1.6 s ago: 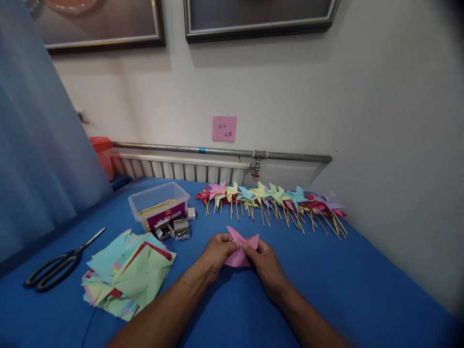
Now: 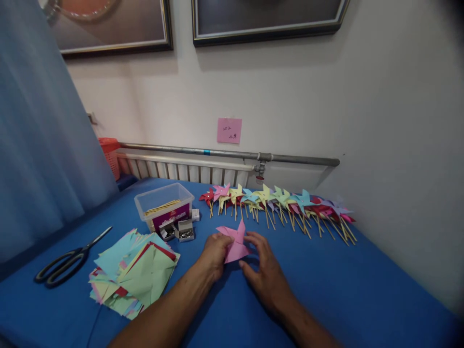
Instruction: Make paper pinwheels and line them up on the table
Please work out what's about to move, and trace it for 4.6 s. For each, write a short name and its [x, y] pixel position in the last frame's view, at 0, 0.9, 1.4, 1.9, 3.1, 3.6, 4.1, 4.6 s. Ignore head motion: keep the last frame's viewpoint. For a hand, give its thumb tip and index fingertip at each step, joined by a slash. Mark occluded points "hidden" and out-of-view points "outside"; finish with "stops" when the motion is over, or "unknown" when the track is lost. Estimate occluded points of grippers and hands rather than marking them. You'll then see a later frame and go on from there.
pink paper pinwheel: [236, 243] [240, 240] [242, 241] [243, 245] [247, 247] stops
left hand: [236, 239]/[229, 241] [242, 242]/[238, 245] [242, 245]/[238, 248] [245, 244]/[240, 248] [245, 243]/[239, 249] [246, 246]/[240, 247] [248, 252]/[242, 246] [243, 254]/[243, 246]
right hand: [244, 258]/[243, 239] [244, 245]/[245, 255] [242, 248]/[248, 259] [241, 243]/[240, 242] [245, 244]/[243, 245] stops

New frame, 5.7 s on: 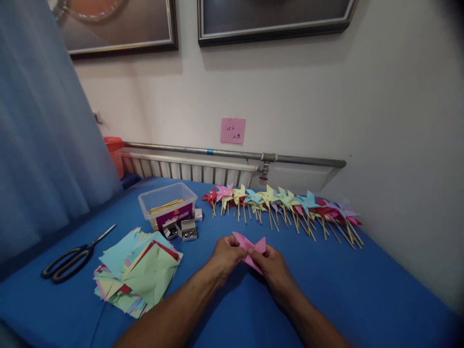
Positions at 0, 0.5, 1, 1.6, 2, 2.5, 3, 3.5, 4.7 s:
left hand: [248, 253]/[247, 247] [237, 238]/[234, 238] [191, 231]/[190, 233] [191, 231]/[191, 233] [190, 233]/[192, 235] [190, 234]/[192, 235] [191, 231]/[192, 234] [193, 226]/[192, 226] [232, 241]/[232, 246]

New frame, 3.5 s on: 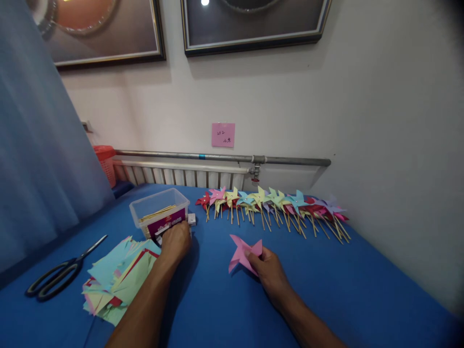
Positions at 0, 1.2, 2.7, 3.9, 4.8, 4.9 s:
left hand: [186, 232]/[185, 232] [223, 244]/[224, 248] [241, 251]/[239, 258] stops

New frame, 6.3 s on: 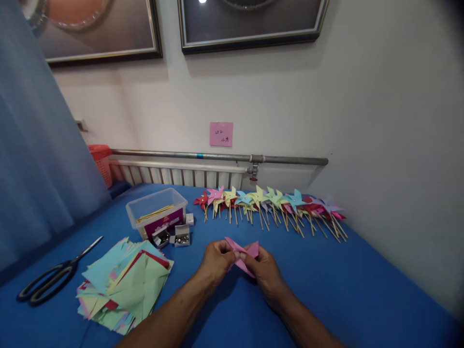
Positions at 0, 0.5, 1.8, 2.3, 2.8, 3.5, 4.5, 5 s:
left hand: [243, 252]/[231, 256] [240, 252]/[232, 256] [235, 237]/[234, 253] [181, 201]/[182, 203] unknown
right hand: [239, 251]/[243, 255] [238, 252]/[243, 255] [241, 248]/[236, 250] [240, 249]/[241, 254] [240, 250]/[240, 254] [240, 250]/[241, 254] [245, 246]/[245, 244] [246, 245]/[247, 245]

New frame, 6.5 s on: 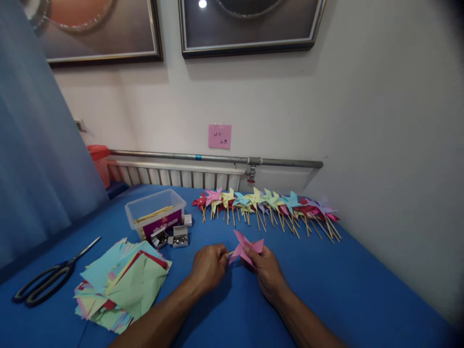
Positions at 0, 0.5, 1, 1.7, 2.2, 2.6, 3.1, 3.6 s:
pink paper pinwheel: [245, 248] [245, 248] [245, 248] [246, 249] [249, 247] [227, 221] [227, 221] [222, 220]
metal thumbtack: hidden hidden hidden hidden [248, 246] [225, 220] [226, 221] [221, 220]
left hand: [227, 253]/[226, 264] [227, 254]/[227, 263] [227, 255]/[228, 264] [227, 254]/[228, 263] [225, 262]/[227, 267] [225, 246]/[221, 252] stops

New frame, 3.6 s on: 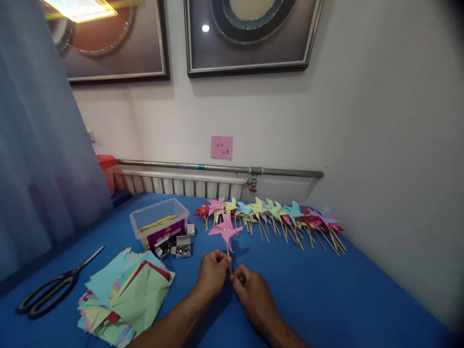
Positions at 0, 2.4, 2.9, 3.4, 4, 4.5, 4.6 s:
pink paper pinwheel: [225, 230] [244, 206] stops
thin wooden stick: [229, 259] [243, 223] stops
left hand: [231, 256]/[227, 263] [235, 270]/[235, 275] [235, 273]/[236, 275] [156, 289]/[160, 291] [140, 285]/[138, 274] [131, 279]/[135, 276] [132, 278]/[137, 270]

